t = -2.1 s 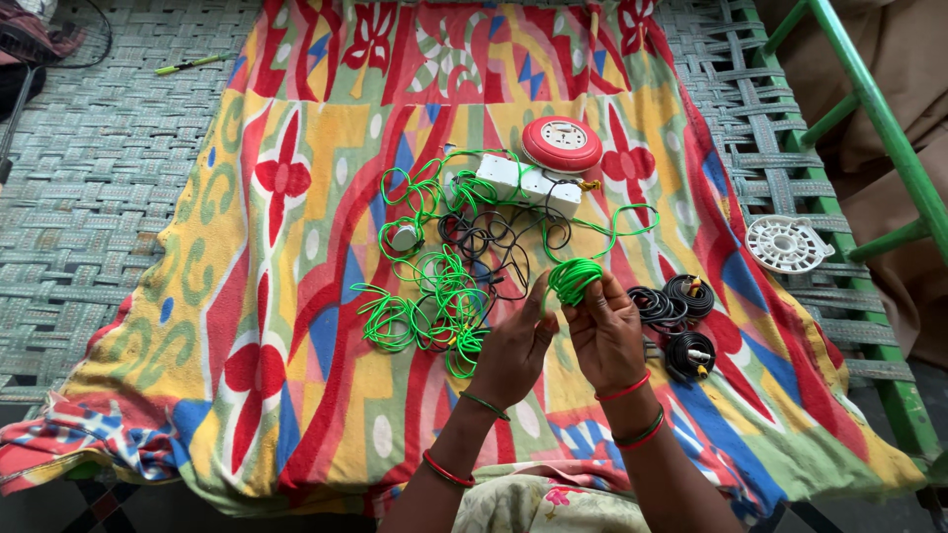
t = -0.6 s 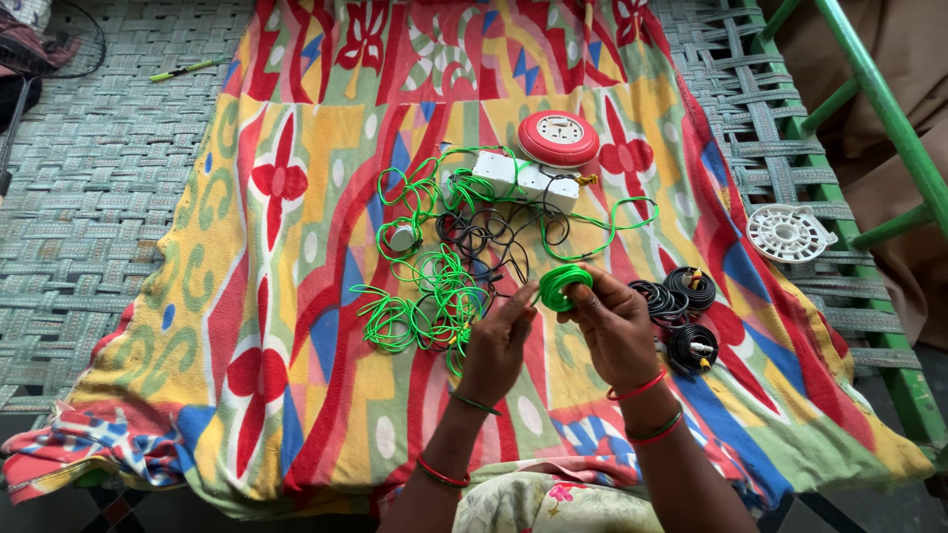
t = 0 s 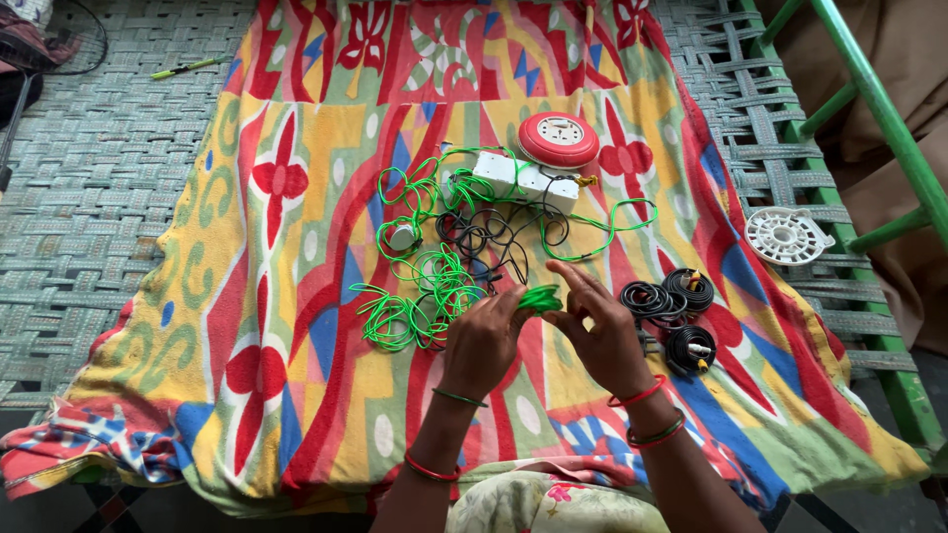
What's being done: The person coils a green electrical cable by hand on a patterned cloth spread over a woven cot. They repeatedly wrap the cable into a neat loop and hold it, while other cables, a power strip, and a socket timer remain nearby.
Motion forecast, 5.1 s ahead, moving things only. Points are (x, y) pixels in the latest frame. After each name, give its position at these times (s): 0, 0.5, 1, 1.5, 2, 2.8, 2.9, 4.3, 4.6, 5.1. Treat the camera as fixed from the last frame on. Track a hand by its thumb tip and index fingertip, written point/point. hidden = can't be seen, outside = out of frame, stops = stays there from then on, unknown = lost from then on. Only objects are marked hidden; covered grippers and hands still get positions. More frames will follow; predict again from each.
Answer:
green electrical cable: (541, 299) (547, 300) (527, 301) (542, 313) (547, 291) (550, 308) (556, 299) (589, 308) (617, 298) (554, 301)
left hand: (531, 310)/(523, 288) (523, 306)/(525, 274) (522, 308)/(514, 290) (533, 330)/(521, 287) (525, 300)/(528, 284) (521, 311)/(521, 292) (519, 311)/(522, 290) (589, 333)/(576, 294) (619, 327)/(605, 290) (544, 306)/(542, 290)
right hand: (551, 318)/(558, 270) (561, 306)/(556, 278) (536, 318)/(532, 289) (553, 315)/(542, 292) (570, 294)/(553, 282) (563, 313)/(554, 286) (566, 307)/(560, 278) (608, 306)/(599, 286) (639, 300)/(632, 278) (569, 311)/(566, 281)

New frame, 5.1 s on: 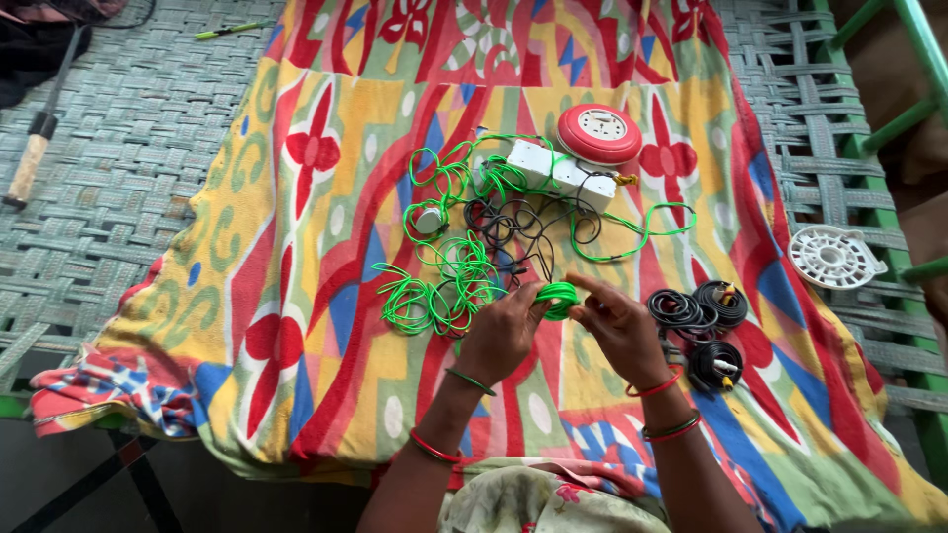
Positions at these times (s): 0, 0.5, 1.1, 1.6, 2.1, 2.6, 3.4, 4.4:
green electrical cable: (557, 299) (566, 314) (557, 326) (563, 295) (554, 308) (559, 297) (562, 313) (561, 328)
left hand: (546, 304)/(545, 288) (532, 317)/(522, 298) (510, 299)/(528, 306) (566, 322)/(550, 294) (547, 317)/(542, 294) (556, 323)/(538, 281) (533, 328)/(522, 284) (547, 336)/(543, 298)
right hand: (571, 310)/(569, 278) (577, 311)/(569, 291) (571, 322)/(557, 302) (589, 297)/(578, 277) (560, 324)/(552, 283) (587, 304)/(574, 278) (576, 314)/(566, 289) (569, 328)/(559, 301)

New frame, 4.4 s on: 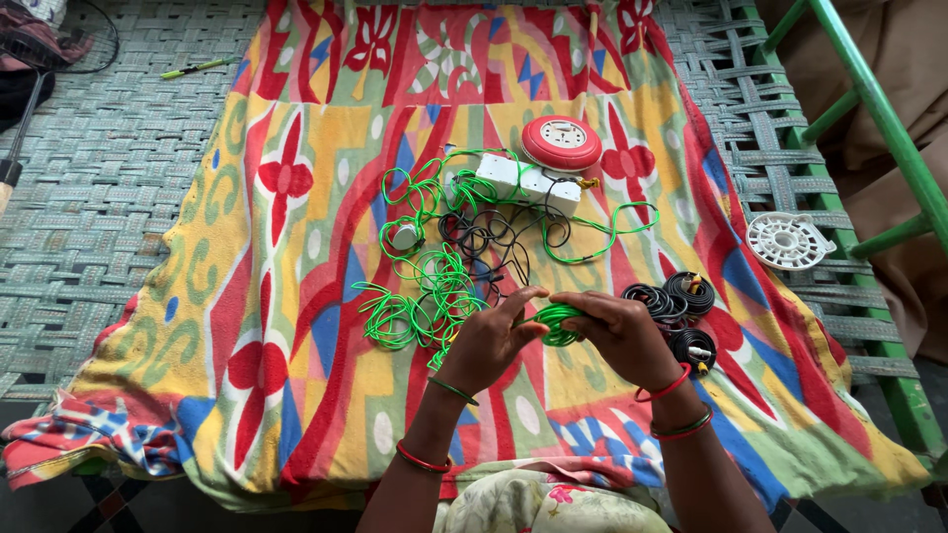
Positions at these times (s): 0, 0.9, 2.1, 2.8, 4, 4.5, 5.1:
green electrical cable: (558, 323) (544, 306) (553, 311) (539, 299) (544, 300) (544, 310) (561, 302)
left hand: (546, 330)/(540, 294) (545, 321)/(538, 295) (553, 339)/(534, 296) (542, 312)/(532, 286) (532, 311)/(527, 284) (537, 318)/(535, 290) (549, 317)/(541, 284)
right hand: (567, 322)/(556, 297) (557, 322)/(547, 288) (570, 315)/(558, 292) (560, 315)/(544, 293) (557, 320)/(555, 276) (547, 328)/(541, 293) (578, 306)/(565, 284)

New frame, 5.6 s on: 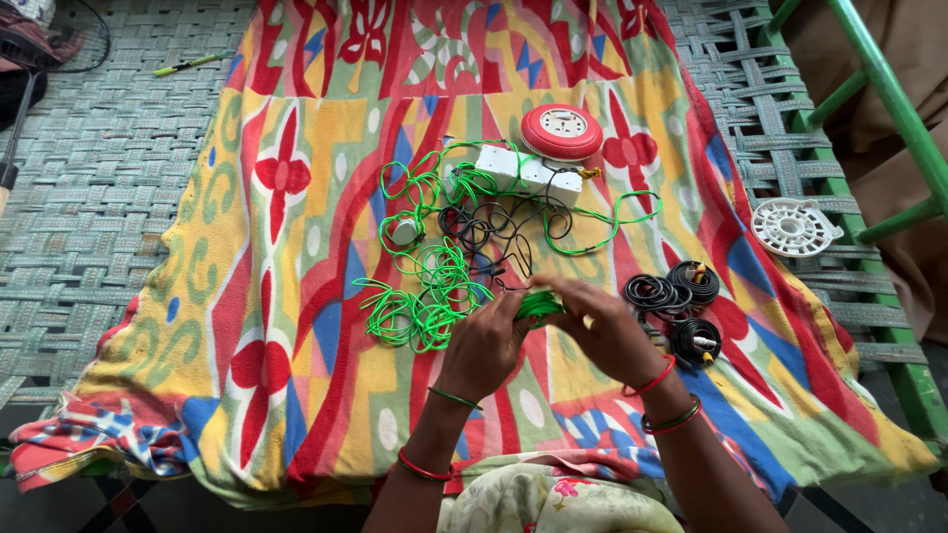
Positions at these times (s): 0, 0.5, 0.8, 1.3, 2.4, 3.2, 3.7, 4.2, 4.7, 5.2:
green electrical cable: (539, 303) (552, 295) (538, 295) (551, 307) (554, 308) (530, 309) (553, 307) (530, 304) (566, 302) (585, 289)
left hand: (533, 318)/(525, 297) (556, 315)/(538, 281) (530, 306)/(522, 283) (544, 327)/(525, 285) (548, 321)/(542, 288) (526, 323)/(525, 297) (539, 331)/(520, 291) (527, 319)/(516, 290) (522, 321)/(512, 284) (509, 313)/(521, 278)
right hand: (548, 319)/(542, 282) (570, 301)/(562, 277) (543, 307)/(538, 278) (565, 312)/(554, 286) (560, 323)/(550, 291) (545, 330)/(531, 290) (570, 310)/(563, 290) (548, 322)/(546, 287) (577, 311)/(574, 284) (601, 296)/(597, 268)

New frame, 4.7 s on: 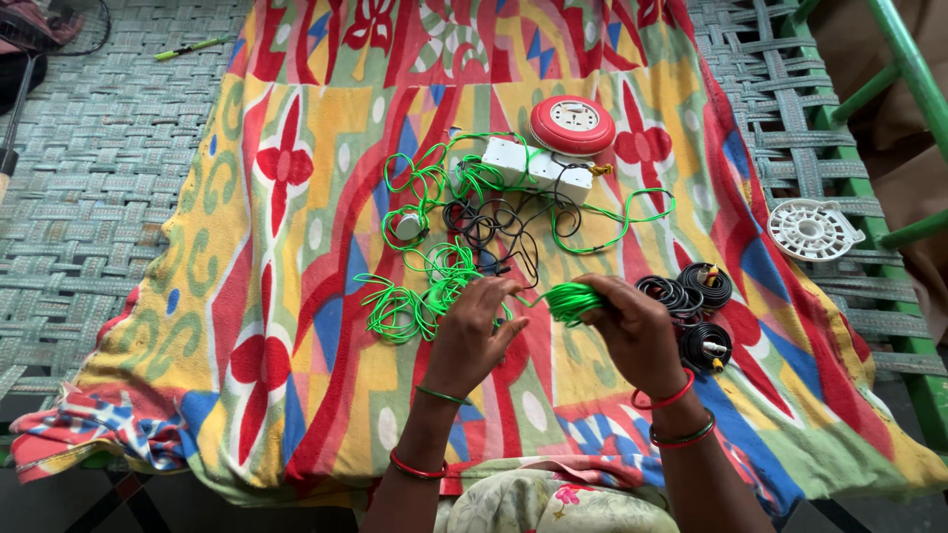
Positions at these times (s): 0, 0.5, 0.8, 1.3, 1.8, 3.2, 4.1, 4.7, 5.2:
green electrical cable: (572, 302) (591, 289) (562, 299) (522, 297) (509, 308) (540, 291) (540, 295) (547, 294) (554, 293)
left hand: (526, 321)/(516, 283) (512, 312)/(525, 277) (551, 318)/(540, 274) (518, 310)/(507, 278) (512, 317)/(498, 274) (531, 302)/(523, 274) (546, 319)/(527, 284) (534, 340)/(522, 302) (515, 317)/(492, 298)
right hand: (582, 312)/(580, 283) (608, 296)/(604, 267) (577, 307)/(572, 278) (538, 309)/(529, 278) (529, 318)/(511, 282) (558, 298)/(545, 270) (565, 301)/(548, 283) (565, 307)/(552, 278) (570, 305)/(562, 276)

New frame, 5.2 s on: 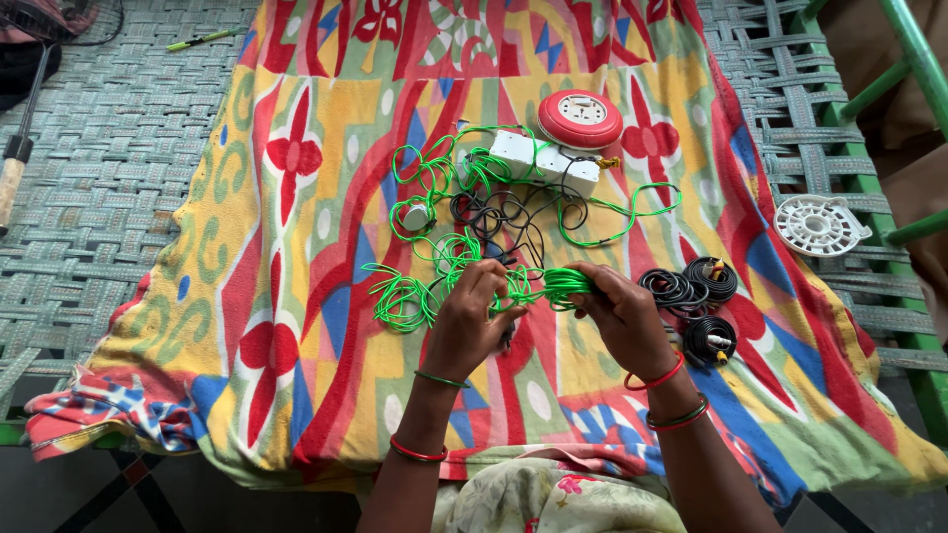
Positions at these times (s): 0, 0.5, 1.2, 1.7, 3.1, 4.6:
green electrical cable: (563, 286) (586, 273) (590, 281) (595, 287) (545, 315) (497, 303)
left hand: (524, 310)/(501, 290) (528, 320)/(514, 312) (529, 311)/(514, 322) (537, 315)/(536, 254) (550, 331)/(566, 285) (513, 302)/(497, 284)
right hand: (579, 298)/(571, 269) (595, 283)/(594, 254) (600, 298)/(601, 264) (604, 304)/(606, 270) (556, 333)/(555, 303) (586, 304)/(604, 256)

